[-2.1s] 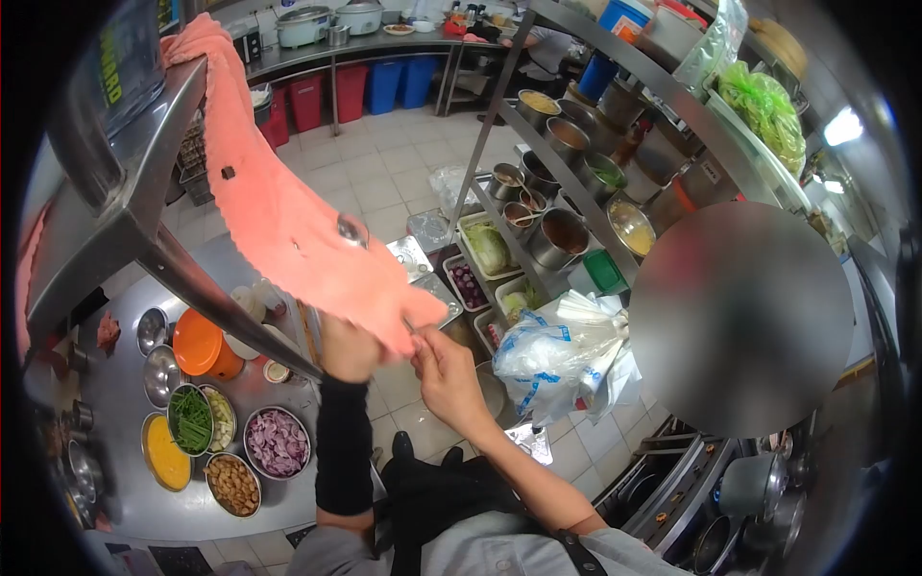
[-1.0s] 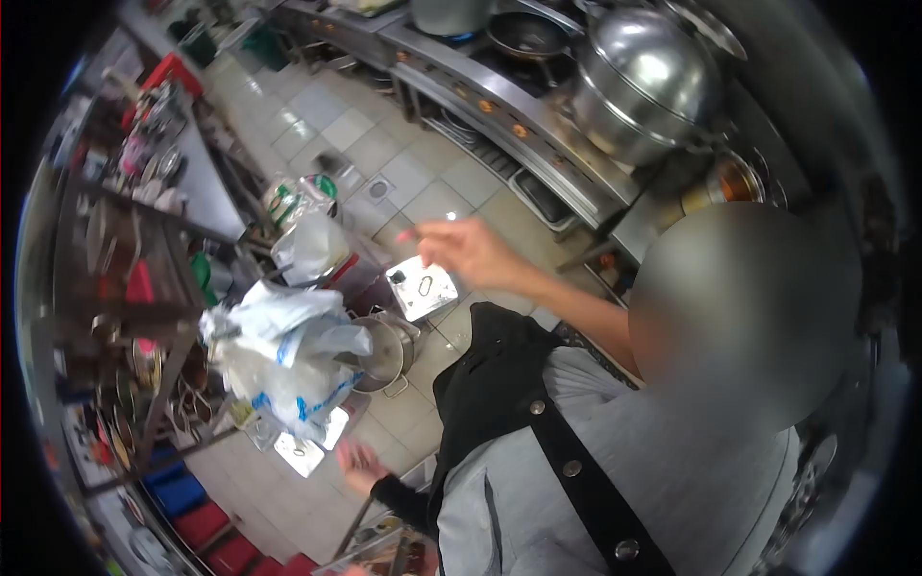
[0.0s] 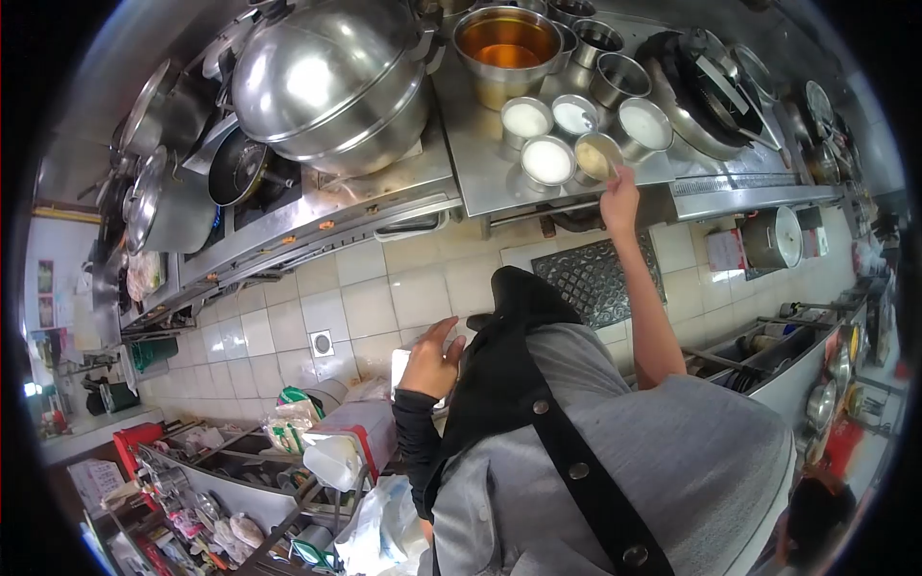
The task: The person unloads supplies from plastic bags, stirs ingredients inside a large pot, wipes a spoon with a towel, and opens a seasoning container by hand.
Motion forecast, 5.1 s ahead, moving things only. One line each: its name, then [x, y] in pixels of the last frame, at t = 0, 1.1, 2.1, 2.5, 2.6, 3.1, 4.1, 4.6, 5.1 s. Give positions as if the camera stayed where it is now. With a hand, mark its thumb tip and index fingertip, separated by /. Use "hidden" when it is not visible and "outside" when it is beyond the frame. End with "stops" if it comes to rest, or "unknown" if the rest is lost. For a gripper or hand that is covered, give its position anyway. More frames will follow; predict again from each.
metal spoon: [605, 161] [586, 157] [588, 163] [588, 163] [588, 163] hidden hidden hidden hidden
left hand: [462, 340]/[456, 317] [470, 348]/[464, 330] [491, 367]/[486, 347] [534, 385]/[533, 363] [549, 382]/[547, 361] [722, 340]/[722, 325] [830, 341]/[816, 342] [870, 325]/[861, 330] [886, 297]/[883, 304]
right hand: [611, 185]/[613, 167] [581, 183]/[587, 157] [589, 202]/[606, 186] [589, 319]/[589, 313] [602, 314]/[600, 306] [681, 331]/[695, 311] [795, 323]/[785, 318] [851, 329]/[837, 324] [874, 292]/[867, 285]

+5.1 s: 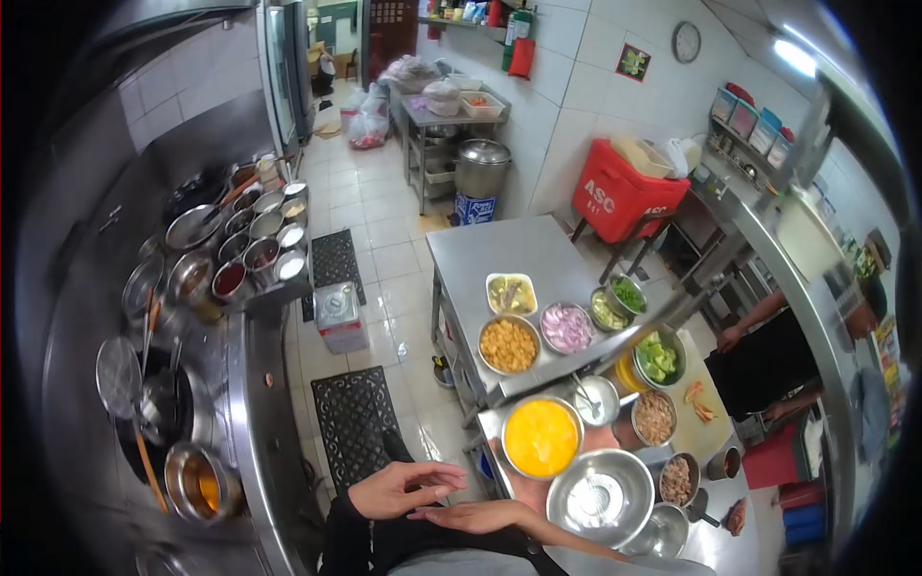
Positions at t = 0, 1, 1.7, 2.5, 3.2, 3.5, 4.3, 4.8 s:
left hand: [442, 490]/[461, 474] [393, 136]/[403, 130] [347, 39]/[346, 38] [348, 56]/[351, 54] [329, 52]/[332, 50] [331, 55]/[333, 56] [326, 54]/[327, 55] [328, 67]/[327, 69]
right hand: [431, 519]/[411, 520] [423, 169]/[423, 177] [432, 219]/[435, 223] [384, 121]/[385, 124] [367, 128]/[369, 131] [360, 109]/[361, 112] [347, 101]/[348, 102] [355, 82]/[355, 82]

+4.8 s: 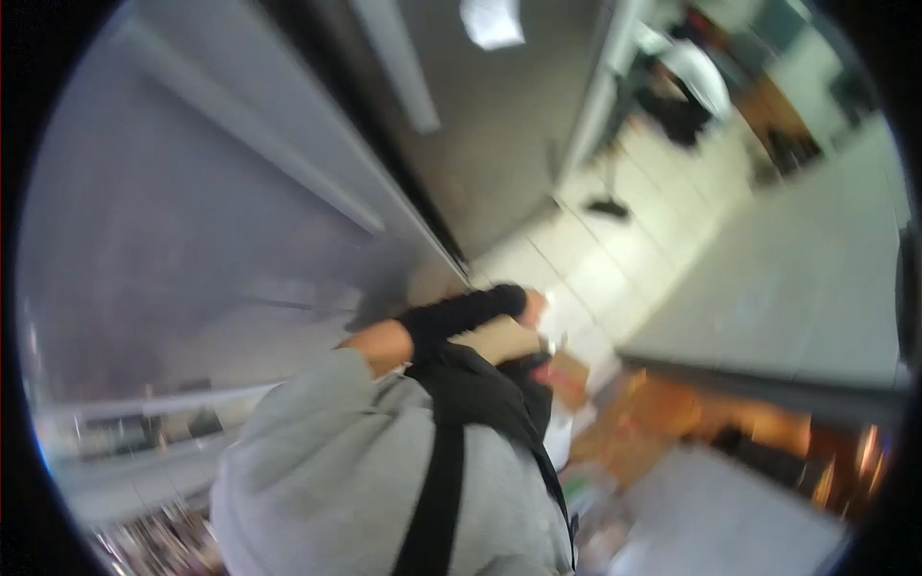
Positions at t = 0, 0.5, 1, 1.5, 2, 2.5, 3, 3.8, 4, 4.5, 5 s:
yellow and green seasoning can: hidden hidden hidden outside outside outside outside [687, 84] [685, 147] [595, 419] [317, 501]
yellow plastic lid: hidden hidden hidden outside outside outside outside [683, 61] [692, 132] [601, 434] [303, 515]
left hand: [534, 326]/[530, 319] [527, 285]/[519, 286] [708, 164]/[708, 166] [652, 148]/[645, 153] [682, 159]/[680, 163] [726, 166]/[726, 167] [725, 180]/[718, 185] [709, 164]/[682, 166] [717, 150]/[686, 148] [601, 391]/[570, 424] [327, 518]/[293, 527]
right hand: [529, 459]/[526, 462] [730, 246]/[724, 245] [727, 233]/[725, 240] [723, 111]/[722, 115] outside outside outside [709, 71]/[698, 48] [724, 144]/[703, 107] [636, 428]/[579, 468] [332, 530]/[274, 519]

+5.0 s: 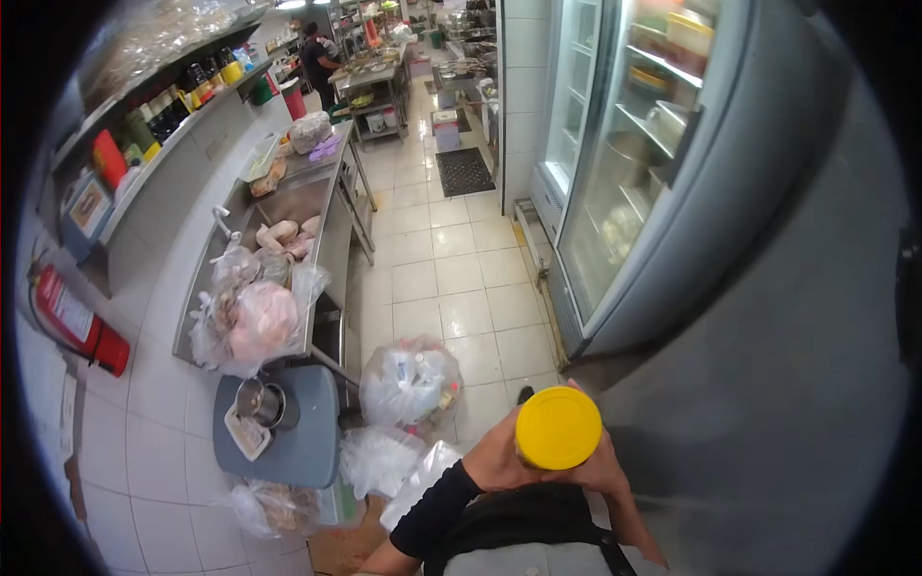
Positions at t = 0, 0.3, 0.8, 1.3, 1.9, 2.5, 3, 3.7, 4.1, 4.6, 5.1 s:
yellow and green seasoning can: [556, 435] [565, 260] [460, 144] [448, 101] [417, 74] [415, 59] [399, 51] [418, 41] [418, 37] stops
yellow plastic lid: [559, 428] [565, 243] [459, 129] [446, 90] [399, 53] hidden hidden hidden hidden hidden hidden
left hand: [556, 472]/[550, 405] [547, 278]/[547, 218] [454, 130]/[448, 124] [443, 92]/[441, 89] [396, 61]/[399, 60] [412, 63]/[412, 58] [401, 55]/[400, 53] [417, 42]/[417, 40] [420, 38]/[417, 37] [416, 35]/[414, 33] [413, 36]/[409, 35]
right hand: [542, 474]/[570, 389] [545, 256]/[567, 222] [457, 147]/[467, 126] [440, 99]/[452, 87] [411, 71]/[420, 67] [409, 53]/[417, 49] [400, 42]/[403, 43] [419, 35]/[419, 34] [421, 32]/[420, 32] [417, 30]/[416, 30] [414, 32]/[412, 31]

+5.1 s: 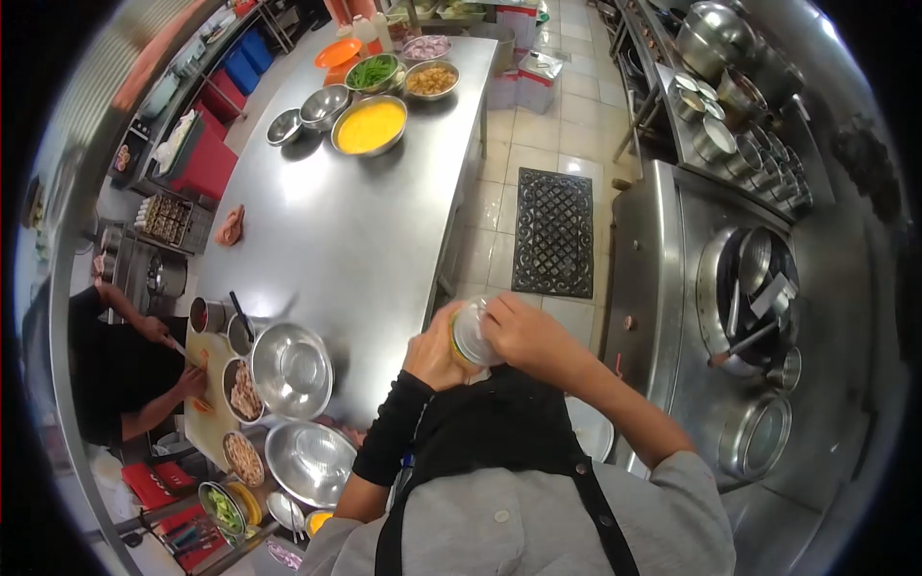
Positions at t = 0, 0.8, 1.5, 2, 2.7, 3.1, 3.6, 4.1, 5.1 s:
yellow and green seasoning can: [471, 336] [419, 151] [417, 135] [413, 132] [410, 128] [410, 124] [442, 87] [617, 60] [693, 97]
left hand: [480, 359]/[458, 302] [440, 167]/[407, 146] [433, 146]/[399, 135] [434, 145]/[400, 136] [432, 144]/[396, 136] [434, 137]/[390, 129] [472, 126]/[451, 109] [627, 72]/[621, 61] [699, 93]/[698, 104]
right hand: [499, 339]/[491, 325] [423, 138]/[423, 132] [418, 118]/[401, 116] [402, 117]/[403, 111] [405, 117]/[412, 111] [410, 118]/[415, 113] [450, 67]/[446, 58] [650, 77]/[632, 80] [719, 93]/[715, 109]

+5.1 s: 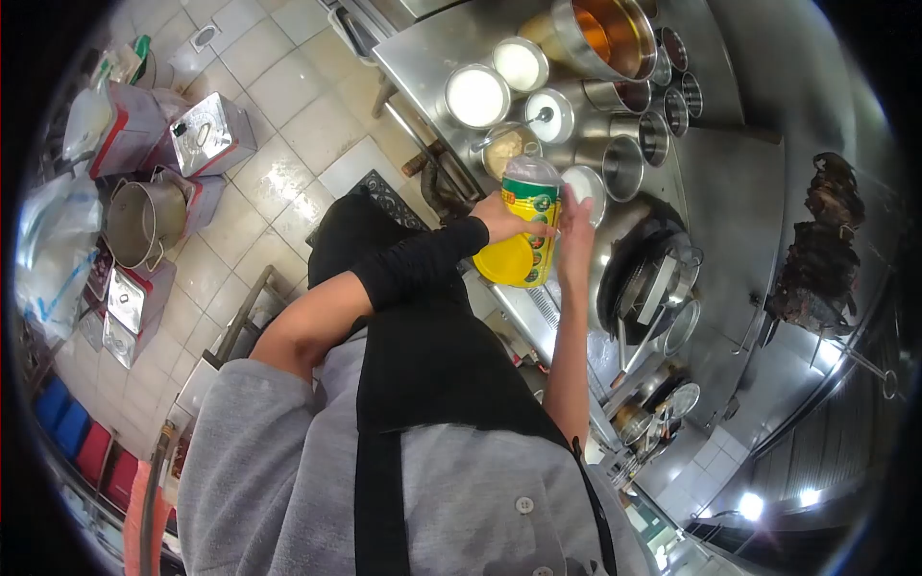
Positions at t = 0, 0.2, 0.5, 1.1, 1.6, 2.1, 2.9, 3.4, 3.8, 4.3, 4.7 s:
yellow and green seasoning can: [529, 220] [530, 219] [536, 220] [541, 218] stops
yellow plastic lid: [504, 256] [505, 249] [512, 250] [516, 249] [519, 248] [521, 250] stops
left hand: [548, 234]/[539, 213] [552, 225]/[542, 209] [557, 219]/[551, 212] [558, 216]/[555, 210] [559, 217]/[553, 209] [561, 217]/[555, 209] [561, 215]/[555, 207] [560, 218]/[555, 207] [562, 220]/[557, 210] stops
right hand: [591, 202]/[571, 188] [601, 197]/[581, 185] [593, 184]/[578, 181] [580, 178]/[575, 172] [590, 179]/[571, 183] [592, 169]/[574, 179] [600, 175]/[579, 183] [600, 177]/[583, 184] [602, 176]/[581, 193] [601, 182]/[581, 187] [608, 181]/[586, 182]

